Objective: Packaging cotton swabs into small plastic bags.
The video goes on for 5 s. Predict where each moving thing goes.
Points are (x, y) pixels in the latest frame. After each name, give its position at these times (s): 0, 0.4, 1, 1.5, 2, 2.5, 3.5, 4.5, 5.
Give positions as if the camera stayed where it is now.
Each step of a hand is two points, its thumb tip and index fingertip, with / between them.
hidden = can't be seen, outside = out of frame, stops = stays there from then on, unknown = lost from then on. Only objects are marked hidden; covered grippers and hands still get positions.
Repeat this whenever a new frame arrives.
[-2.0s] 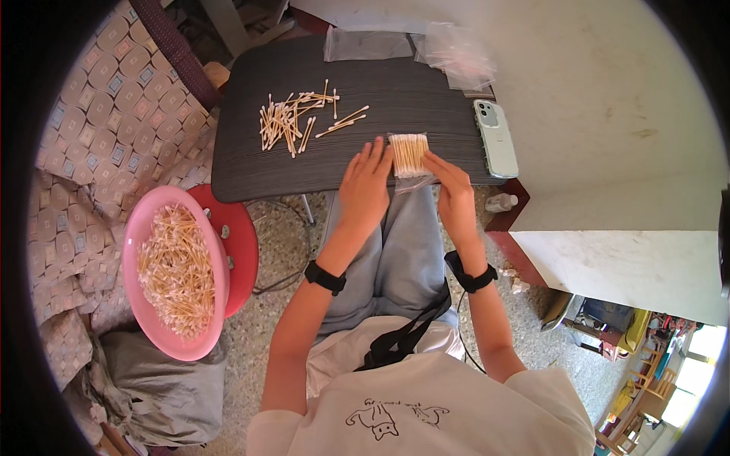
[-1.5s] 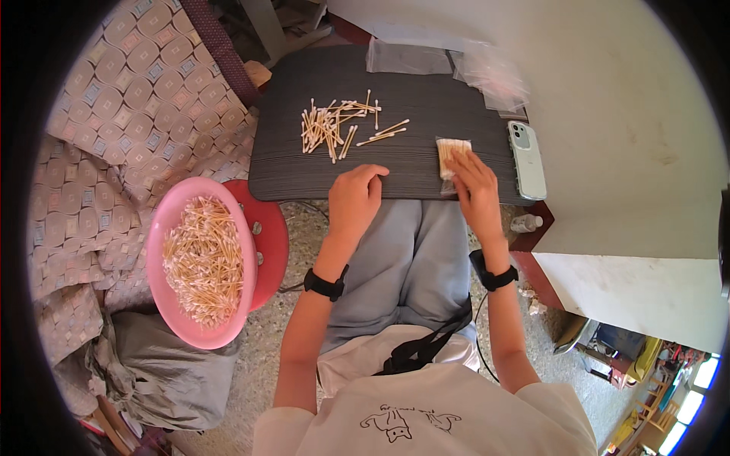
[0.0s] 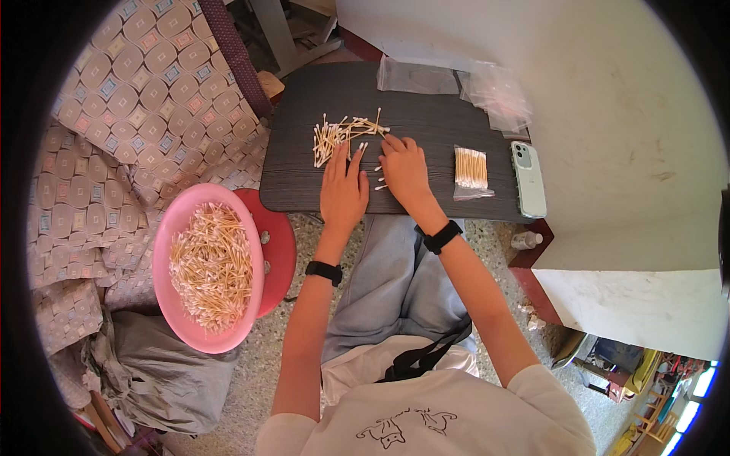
left hand: (361, 171)/(358, 150) (351, 169)/(355, 153) (364, 178)/(379, 164) (375, 186)/(383, 166) (373, 177)/(373, 155) (382, 181)/(388, 168) (382, 183)/(388, 167) (388, 169)/(388, 149) (384, 160)/(391, 145)
right hand: (383, 156)/(382, 144) (412, 160)/(402, 155) (405, 178)/(396, 169) (402, 180)/(401, 174) (406, 161)/(401, 157) (404, 184)/(397, 170) (411, 165)/(403, 159) (402, 176)/(393, 161) (408, 173)/(404, 156)

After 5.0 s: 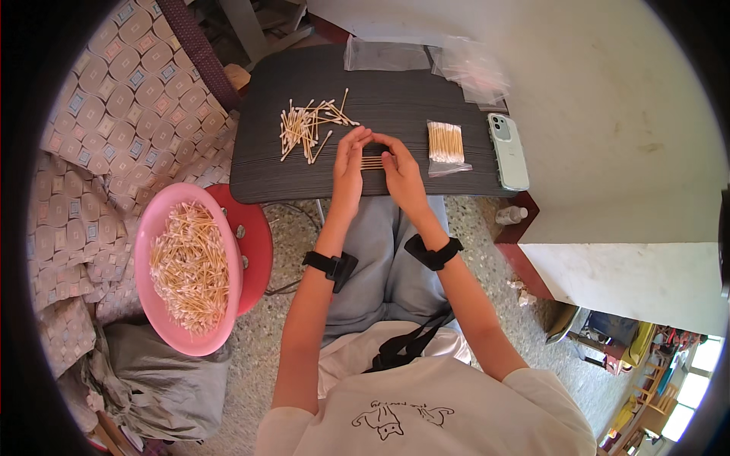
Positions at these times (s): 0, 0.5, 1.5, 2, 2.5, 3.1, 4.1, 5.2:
small clear bag filled with cotton swabs: (446, 146) (446, 146) (446, 146) (446, 146) (446, 146) (438, 154) (438, 159) (438, 160)
small bunch of cotton swabs: (372, 162) (374, 165) (377, 175) (410, 208) (445, 210) (454, 188) stops
left hand: (356, 140)/(363, 126) (366, 172)/(369, 154) (369, 180)/(368, 173) (400, 205)/(404, 202) (431, 202)/(434, 195) (440, 179)/(434, 178) (445, 186)/(442, 182) (446, 196)/(448, 186)
right hand: (382, 153)/(376, 135) (386, 172)/(382, 157) (394, 181)/(387, 169) (422, 208)/(417, 205) (457, 215)/(452, 217) (463, 198)/(455, 200) (455, 197)/(445, 202) (453, 191)/(444, 195)

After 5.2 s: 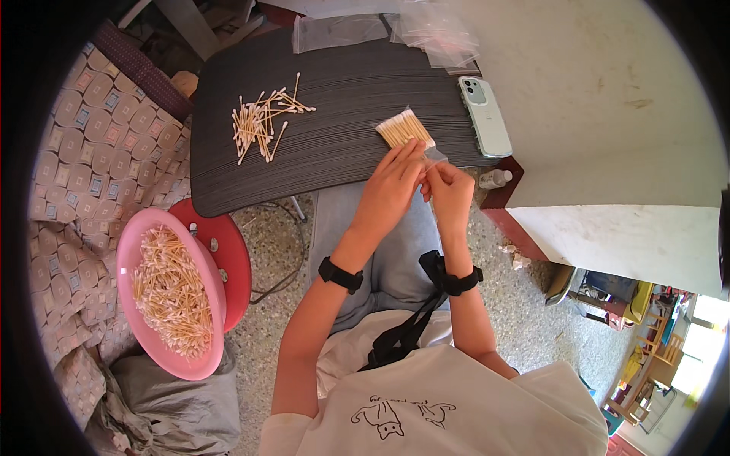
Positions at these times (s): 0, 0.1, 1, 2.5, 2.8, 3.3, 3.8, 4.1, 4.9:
left hand: (422, 173)/(422, 161) (422, 171)/(424, 154) (420, 168)/(423, 141) (414, 165)/(410, 162) (409, 163)/(406, 160) (410, 165)/(407, 161) (404, 161)/(402, 144) (400, 156)/(398, 146) (397, 153)/(394, 143)
right hand: (428, 165)/(419, 170) (428, 162)/(419, 168) (422, 160)/(418, 176) (419, 160)/(425, 135) (418, 164)/(416, 135) (410, 156)/(416, 133) (411, 158)/(413, 137) (415, 157)/(412, 138) (414, 159)/(407, 146)

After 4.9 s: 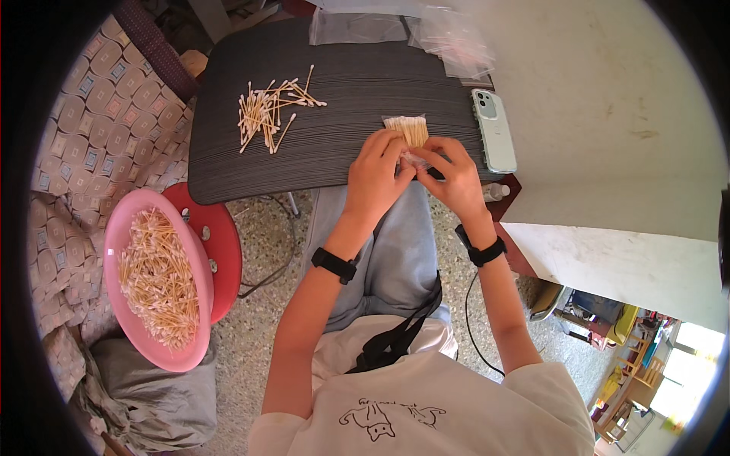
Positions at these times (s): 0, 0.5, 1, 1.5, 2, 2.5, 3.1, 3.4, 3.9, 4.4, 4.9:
left hand: (405, 159)/(403, 148) (405, 161)/(402, 154) (406, 162)/(400, 156) (406, 160)/(414, 137) (401, 160)/(407, 140) (401, 157)/(405, 135) (403, 158)/(405, 137) (402, 159)/(403, 140) (400, 157)/(399, 135) (404, 156)/(400, 136) (402, 161)/(409, 145)
right hand: (421, 167)/(416, 152) (418, 166)/(425, 141) (421, 163)/(421, 134) (414, 162)/(422, 138) (421, 164)/(425, 143) (417, 163)/(426, 138) (419, 161)/(426, 149) (417, 160)/(421, 152) (411, 157)/(413, 148) stops

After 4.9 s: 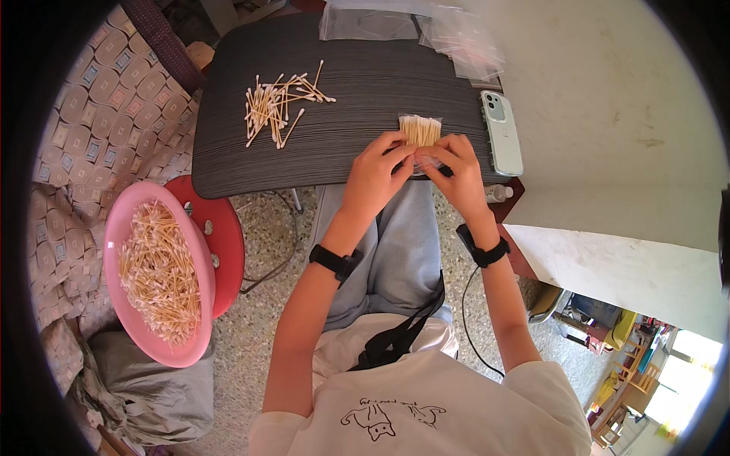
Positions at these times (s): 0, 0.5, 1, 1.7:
right hand: (422, 163)/(421, 151) (428, 164)/(439, 135) (427, 159)/(435, 145) (437, 161)/(441, 145)

